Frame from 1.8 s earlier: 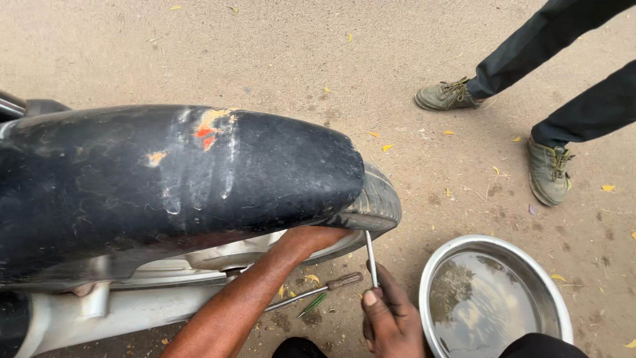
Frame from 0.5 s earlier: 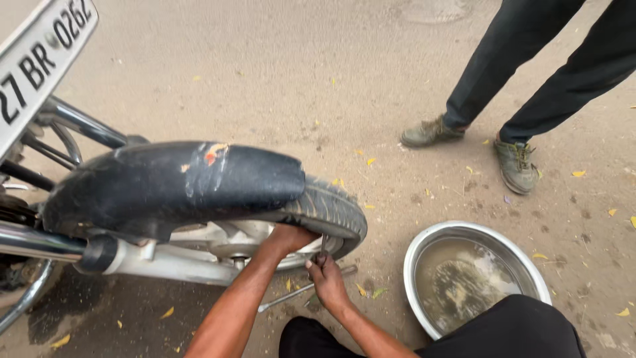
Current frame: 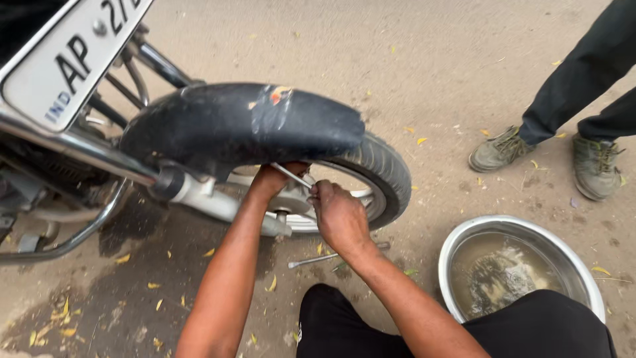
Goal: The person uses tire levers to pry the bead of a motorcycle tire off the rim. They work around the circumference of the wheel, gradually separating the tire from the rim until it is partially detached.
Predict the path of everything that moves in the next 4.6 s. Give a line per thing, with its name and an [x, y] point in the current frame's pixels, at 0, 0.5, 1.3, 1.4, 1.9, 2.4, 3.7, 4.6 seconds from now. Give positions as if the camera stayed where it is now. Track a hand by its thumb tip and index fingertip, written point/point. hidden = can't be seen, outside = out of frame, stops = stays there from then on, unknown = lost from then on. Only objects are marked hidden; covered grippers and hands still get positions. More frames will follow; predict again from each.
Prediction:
metal tire lever with dark red handle: [300, 181] [327, 178] [362, 183] [363, 181] [349, 157] [382, 194] [388, 228] [413, 209]
motorcycle front wheel with black tire: [288, 194] [285, 185] [281, 189] [280, 188] [267, 183] [293, 198] [283, 199] [286, 201]
left hand: [303, 162]/[302, 160] [313, 157]/[310, 156] [313, 166]/[311, 144] [315, 162]/[309, 142] [326, 142]/[312, 124] [327, 173]/[323, 161] [349, 195]/[347, 187] [358, 190]/[361, 173]
right hand: [308, 203]/[315, 195] [363, 193]/[369, 189] [388, 213]/[382, 184] [382, 204]/[374, 178] [356, 172]/[356, 144] [394, 213]/[391, 187] [399, 255]/[398, 227] [416, 228]/[414, 210]

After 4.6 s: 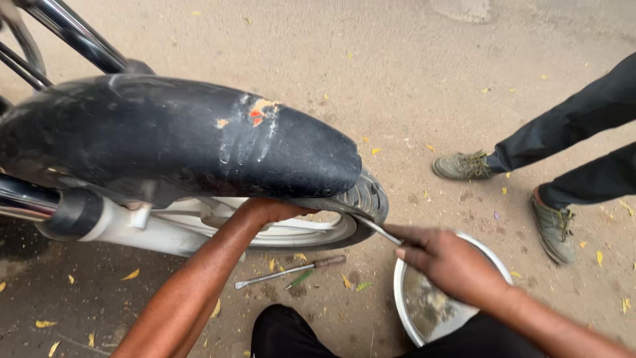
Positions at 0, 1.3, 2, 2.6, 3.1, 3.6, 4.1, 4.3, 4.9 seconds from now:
metal tire lever with dark red handle: [388, 235] [354, 239] [371, 230] [389, 203] [379, 211] [388, 199] [386, 211] [385, 215] [373, 212]
motorcycle front wheel with black tire: [238, 214] [237, 214] [235, 209] [241, 220] [240, 205] [239, 215] [236, 221] [231, 228] [230, 212]
left hand: [320, 205]/[322, 185] [322, 199]/[322, 176] [313, 197]/[311, 190] [329, 205]/[326, 187] [323, 184]/[322, 180] [322, 203]/[318, 184] [324, 204]/[317, 180] [328, 205]/[320, 191] [321, 191]/[318, 176]
right hand: [393, 257]/[386, 235] [342, 265]/[345, 236] [381, 253]/[379, 236] [407, 211]/[405, 206] [396, 234]/[387, 213] [403, 214]/[394, 202] [391, 225]/[383, 210] [399, 231]/[393, 217] [377, 228]/[370, 220]

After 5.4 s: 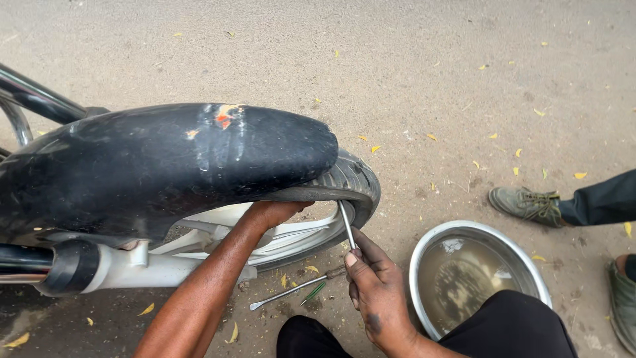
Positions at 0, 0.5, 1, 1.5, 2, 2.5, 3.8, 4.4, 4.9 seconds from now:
metal tire lever with dark red handle: [350, 237] [310, 210] [307, 239] [376, 247] [391, 247] [374, 252] [327, 255] [316, 270] [345, 283]
motorcycle front wheel with black tire: [234, 229] [227, 224] [227, 223] [234, 226] [230, 238] [230, 240] [229, 235] [234, 243] [235, 231]
left hand: [313, 200]/[310, 196] [298, 196]/[291, 197] [295, 205]/[291, 202] [359, 237]/[334, 214] [366, 241]/[352, 219] [336, 244]/[336, 221] [309, 240]/[303, 203] [289, 255]/[274, 239] [174, 248]/[170, 225]
right hand: [351, 256]/[350, 233] [306, 214]/[310, 208] [308, 272]/[314, 273] [391, 271]/[388, 281] [400, 260]/[394, 252] [388, 264]/[378, 257] [309, 254]/[303, 257] [320, 272]/[331, 277] [340, 272]/[345, 253]

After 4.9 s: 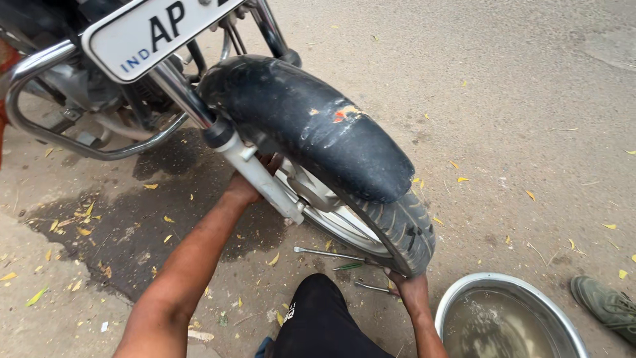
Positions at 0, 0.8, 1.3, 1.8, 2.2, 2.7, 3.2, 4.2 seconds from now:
metal tire lever with dark red handle: [376, 288] [376, 288] [376, 288] [386, 297] [438, 274] [427, 207] [424, 198] [406, 265]
motorcycle front wheel with black tire: [316, 189] [324, 207] [353, 243] [326, 224] [321, 182] stops
left hand: [270, 179]/[276, 160] [290, 179]/[290, 171] [304, 239]/[302, 235] [340, 301]/[341, 263] [414, 218]/[380, 177] [428, 198]/[406, 176] [434, 207]/[410, 182] [382, 170]/[381, 168]
right hand: [383, 268]/[394, 257] [467, 218]/[436, 212] [411, 279]/[413, 268] [380, 294]/[388, 294] [449, 286]/[457, 283] [451, 239]/[441, 227] [440, 214]/[429, 206] [410, 281]/[418, 274]

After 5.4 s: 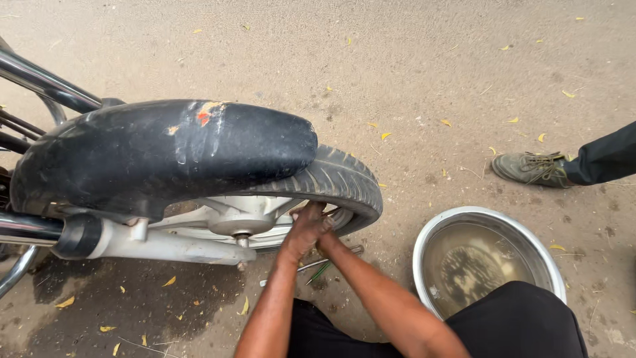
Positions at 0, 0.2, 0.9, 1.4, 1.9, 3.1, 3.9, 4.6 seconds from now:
metal tire lever with dark red handle: [351, 236] [349, 234] [282, 236] [384, 257] [364, 238] [268, 230] [367, 266] [351, 239]
motorcycle front wheel with black tire: [243, 214] [242, 214] [240, 216] [236, 215] [237, 219] [240, 223] [236, 233] [238, 221]
left hand: [333, 222]/[331, 189] [341, 221]/[335, 190] [238, 206]/[256, 164] [300, 206]/[315, 185] [308, 216]/[320, 187] [199, 196]/[216, 160] [327, 241]/[310, 206] [342, 230]/[312, 193]
right hand: [293, 214]/[296, 214] [326, 242]/[329, 243] [276, 254]/[279, 254] [402, 278]/[396, 283] [360, 248]/[364, 240] [266, 262]/[273, 252] [377, 286]/[369, 267] [348, 259]/[353, 255]

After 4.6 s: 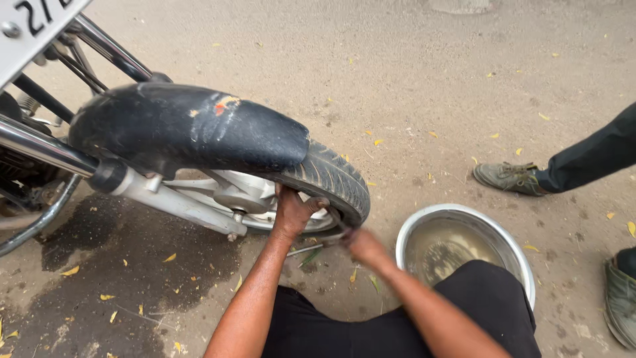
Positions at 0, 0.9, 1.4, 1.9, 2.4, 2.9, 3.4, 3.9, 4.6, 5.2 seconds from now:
metal tire lever with dark red handle: [341, 225] [375, 226] [336, 194] [303, 175] [387, 221] [352, 208] [357, 189] [346, 204] [350, 211] [363, 203]
motorcycle front wheel with black tire: [241, 194] [243, 197] [242, 194] [239, 181] [243, 188] [243, 192] [241, 181] [243, 187] stops
left hand: [332, 206]/[308, 178] [262, 163]/[279, 144] [298, 171]/[296, 151] [306, 151]/[308, 137] [347, 200]/[317, 183] [365, 204]/[352, 195] [342, 214]/[328, 188] [322, 186]/[310, 175] [330, 175]/[311, 167] [331, 179]/[310, 170]
right hand: [337, 242]/[341, 240] [358, 254]/[355, 238] [346, 210]/[350, 199] [290, 187]/[301, 172] [402, 242]/[401, 242] [357, 213]/[355, 210] [357, 188]/[356, 190] [333, 209]/[335, 205] [357, 213]/[360, 214] [368, 208]/[375, 208]

